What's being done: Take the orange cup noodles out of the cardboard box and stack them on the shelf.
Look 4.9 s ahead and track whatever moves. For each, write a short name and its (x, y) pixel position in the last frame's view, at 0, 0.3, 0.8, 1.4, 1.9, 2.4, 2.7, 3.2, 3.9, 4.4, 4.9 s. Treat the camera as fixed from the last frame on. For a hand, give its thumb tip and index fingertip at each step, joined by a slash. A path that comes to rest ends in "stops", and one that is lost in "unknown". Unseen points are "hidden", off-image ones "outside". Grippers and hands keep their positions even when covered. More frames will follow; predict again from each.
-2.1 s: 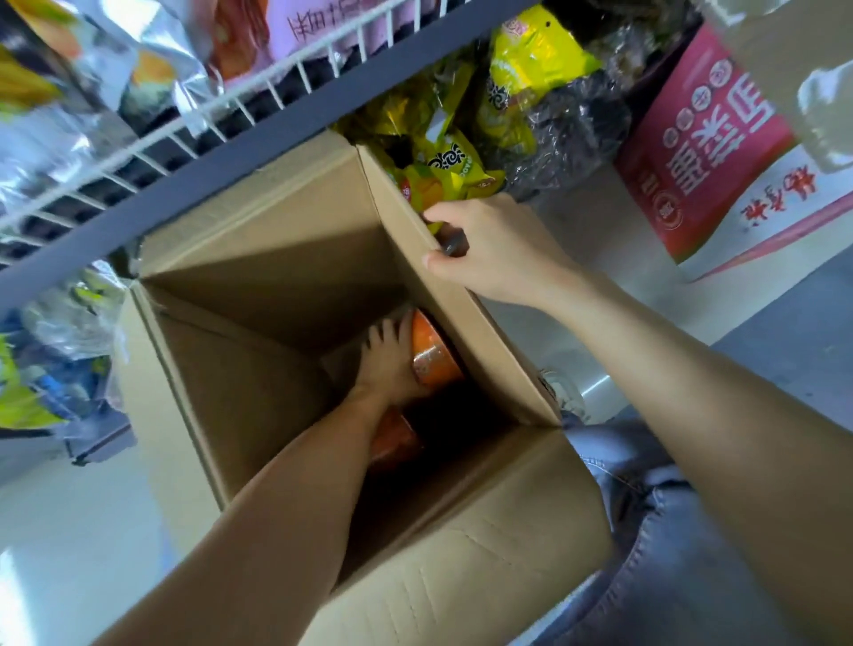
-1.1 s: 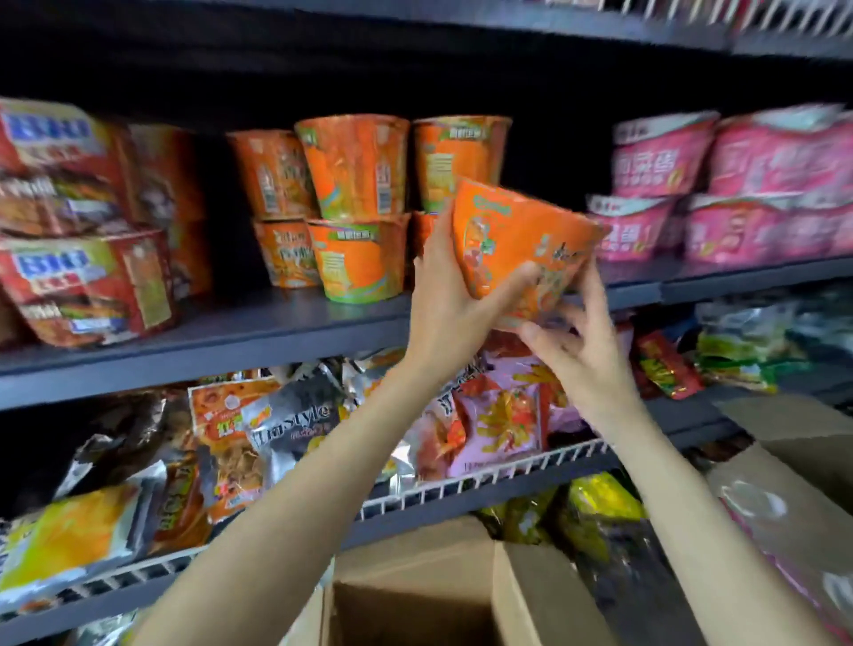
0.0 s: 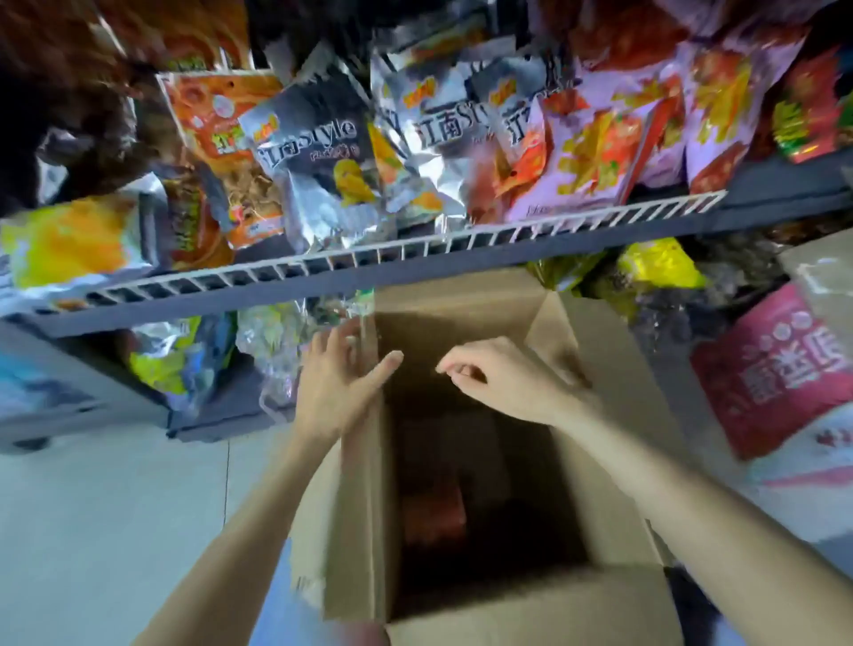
orange noodle cup: (433, 515) (433, 515) (433, 515) (433, 521) (434, 440) (515, 243) outside outside outside stops
open cardboard box: (480, 459) (507, 483) (499, 533) (492, 535) (513, 509) (515, 476) (515, 476) (515, 476) hidden hidden hidden
left hand: (396, 353)/(367, 323) (394, 379)/(388, 355) (359, 451)/(369, 397) (362, 443)/(371, 377) (397, 397)/(388, 355) (507, 261)/(503, 228) (695, 8)/outside outside outside outside outside
right hand: (455, 371)/(437, 370) (441, 438)/(428, 426) (459, 530)/(441, 484) (453, 543)/(425, 472) (468, 466)/(418, 386) (628, 207)/(533, 198) (731, 29)/outside unknown

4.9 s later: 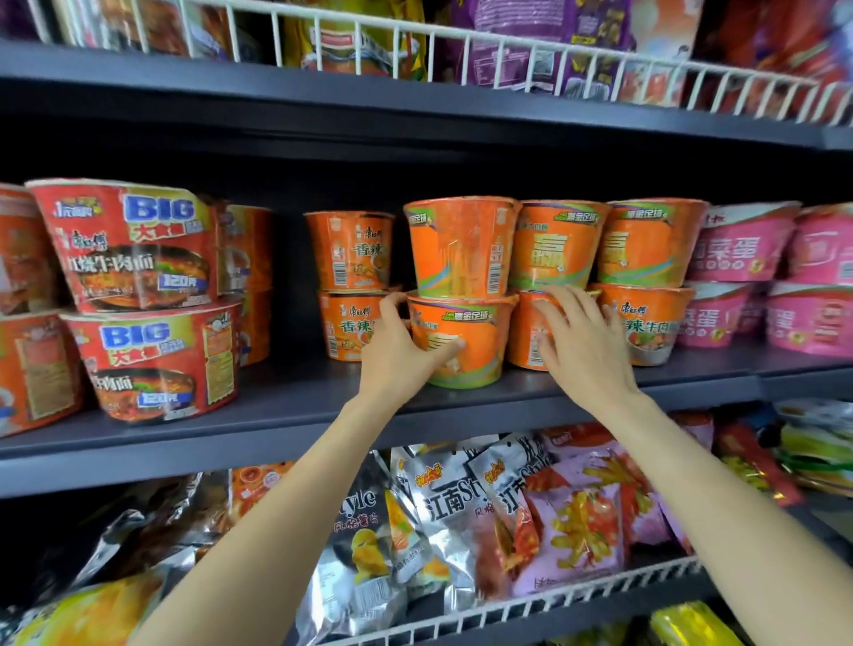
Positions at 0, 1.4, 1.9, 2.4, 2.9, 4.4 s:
orange noodle cup: (461, 246) (480, 245) (480, 245) (480, 245) (480, 245) (361, 247)
orange noodle cup: (460, 341) (464, 342) (464, 342) (464, 342) (464, 342) (371, 348)
orange noodle cup: (350, 250) (321, 250) (325, 251) (316, 249) (303, 253) (303, 253)
left hand: (464, 340)/(405, 296) (326, 331)/(319, 285) (316, 323)/(308, 280) (310, 319)/(308, 279) (355, 304)/(353, 289) (344, 321)/(294, 284)
right hand: (547, 336)/(543, 305) (340, 293)/(339, 269) (313, 264)/(374, 213) (300, 264)/(372, 210) (449, 325)/(457, 281) (423, 355)/(429, 292)

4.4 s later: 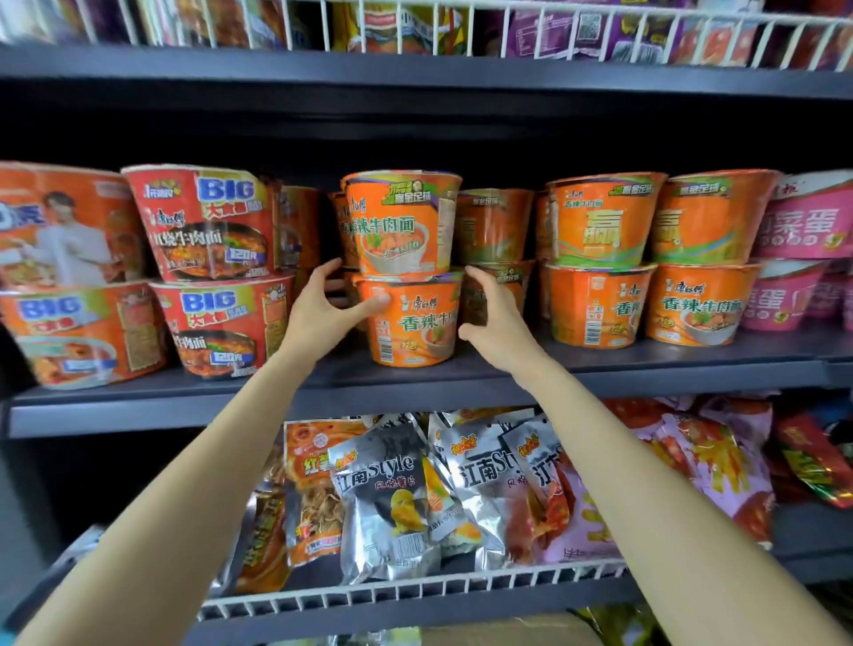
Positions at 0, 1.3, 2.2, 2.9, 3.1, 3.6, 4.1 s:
orange noodle cup: (401, 222) (355, 225) stops
orange noodle cup: (409, 318) (368, 320) stops
orange noodle cup: (492, 225) (492, 225) (492, 225) (488, 223) (489, 224) (458, 224) (454, 225)
orange noodle cup: (498, 289) (498, 289) (498, 289) (477, 295) (475, 297) (448, 295) (442, 294)
left hand: (384, 292)/(340, 258) (387, 333)/(324, 260) (383, 332)/(317, 258) (385, 328)/(367, 268) (383, 328)/(367, 271) stops
right hand: (458, 326)/(466, 266) (341, 251)/(403, 164) (343, 251)/(423, 179) (495, 290)/(496, 266) (486, 268)/(485, 252) (467, 273)/(479, 256) (448, 240)/(467, 203)

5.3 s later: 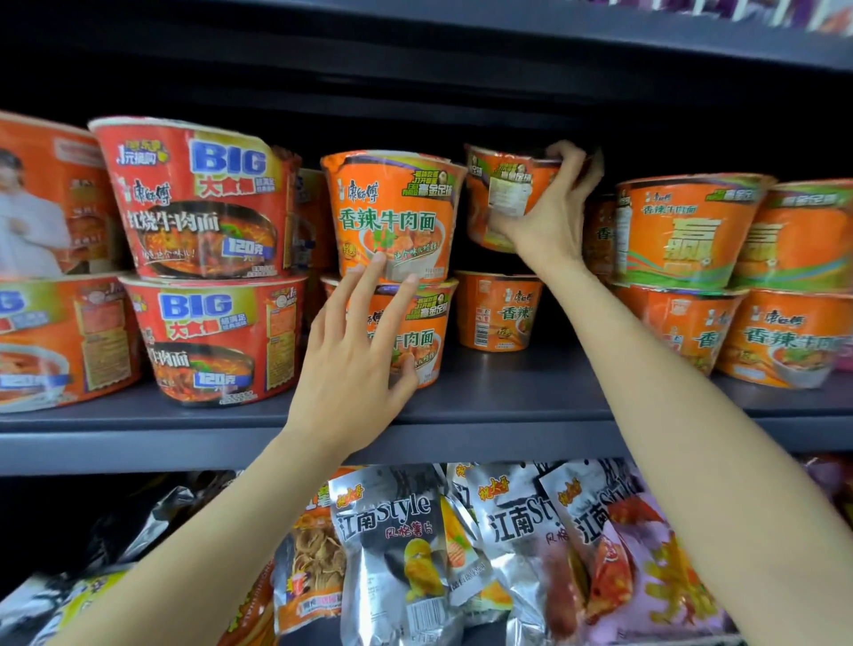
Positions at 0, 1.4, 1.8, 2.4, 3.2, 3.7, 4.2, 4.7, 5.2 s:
orange noodle cup: (686, 232) (686, 232) (686, 232) (686, 232) (686, 232) (686, 232) (651, 226) (537, 220) (536, 225)
orange noodle cup: (678, 328) (678, 328) (678, 328) (678, 328) (678, 328) (667, 334) (626, 336) (523, 335) (518, 337)
orange noodle cup: (510, 198) (510, 227) (505, 227) stops
right hand: (491, 212)/(549, 152) (523, 256)/(563, 216) (496, 308)/(544, 271) (507, 245)/(545, 238) (482, 255)/(549, 211) (643, 324)/(726, 269) (602, 336)/(685, 290) (513, 339)/(575, 277) (514, 252)/(602, 195)

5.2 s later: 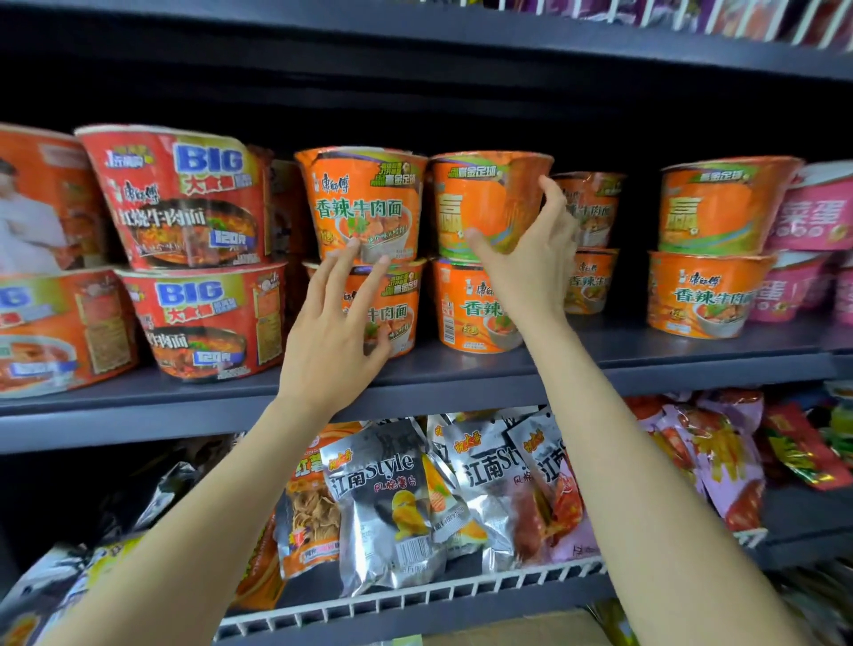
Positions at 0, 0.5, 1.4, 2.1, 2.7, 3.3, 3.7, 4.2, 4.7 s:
orange noodle cup: (590, 209) (590, 209) (590, 209) (590, 209) (590, 209) (590, 209) (603, 208) (560, 209) (560, 208)
orange noodle cup: (589, 281) (589, 281) (589, 281) (589, 281) (589, 281) (589, 281) (586, 280) (550, 284) (561, 282)
left hand: (383, 327)/(381, 260) (396, 314)/(400, 264) (512, 230)/(445, 176) (479, 320)/(465, 252) (491, 327)/(476, 262) (616, 308)/(610, 269) (620, 314)/(604, 272) (562, 287)/(546, 239) (553, 296)/(553, 255)
right hand: (468, 232)/(542, 179) (469, 217)/(563, 187) (523, 235)/(540, 192) (500, 280)/(527, 215) (556, 284)/(573, 239) (699, 291)/(675, 279) (634, 282)/(629, 239) (577, 267)/(589, 236) (575, 212)/(579, 158)

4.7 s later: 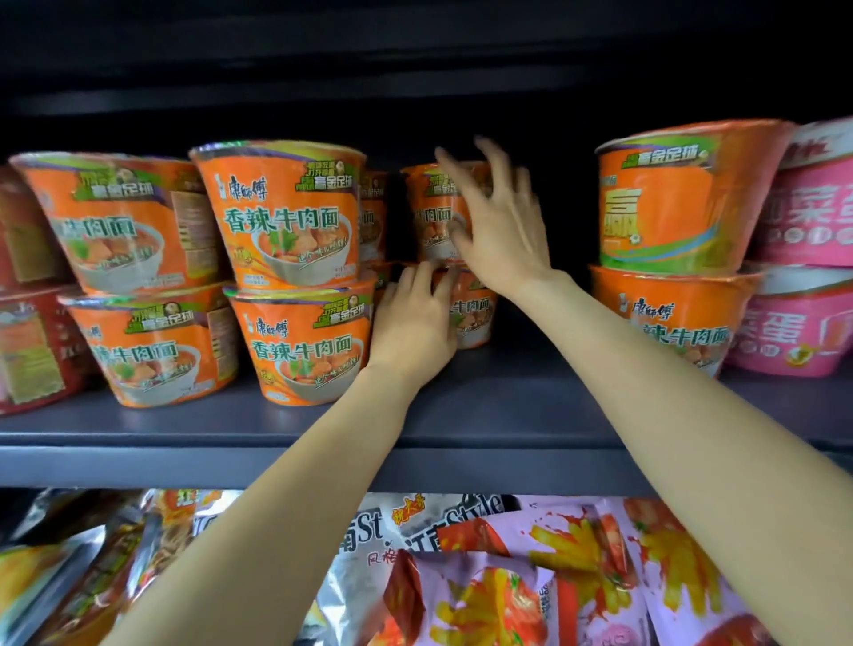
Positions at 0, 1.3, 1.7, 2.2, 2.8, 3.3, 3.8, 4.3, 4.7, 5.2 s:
orange noodle cup: (673, 320) (673, 320) (647, 329) (473, 343) (457, 346) stops
orange noodle cup: (686, 197) (686, 197) (660, 205) (469, 210) (446, 211) (459, 208) (454, 210) (457, 208) (450, 208) (457, 204)
left hand: (438, 326)/(444, 273) (482, 313)/(479, 269) (644, 334)/(572, 264) (444, 372)/(434, 285) (420, 283)/(381, 215) (426, 224)/(362, 186) (444, 255)/(377, 206) (444, 268)/(395, 218) (418, 301)/(395, 275) (422, 461)/(386, 425)
right hand: (456, 216)/(446, 144) (610, 267)/(590, 257) (654, 342)/(720, 261) (489, 349)/(533, 274) (501, 248)/(535, 194) (538, 258)/(578, 191) (479, 249)/(544, 191) (449, 265)/(527, 189) (445, 313)/(509, 258) (501, 392)/(512, 353)

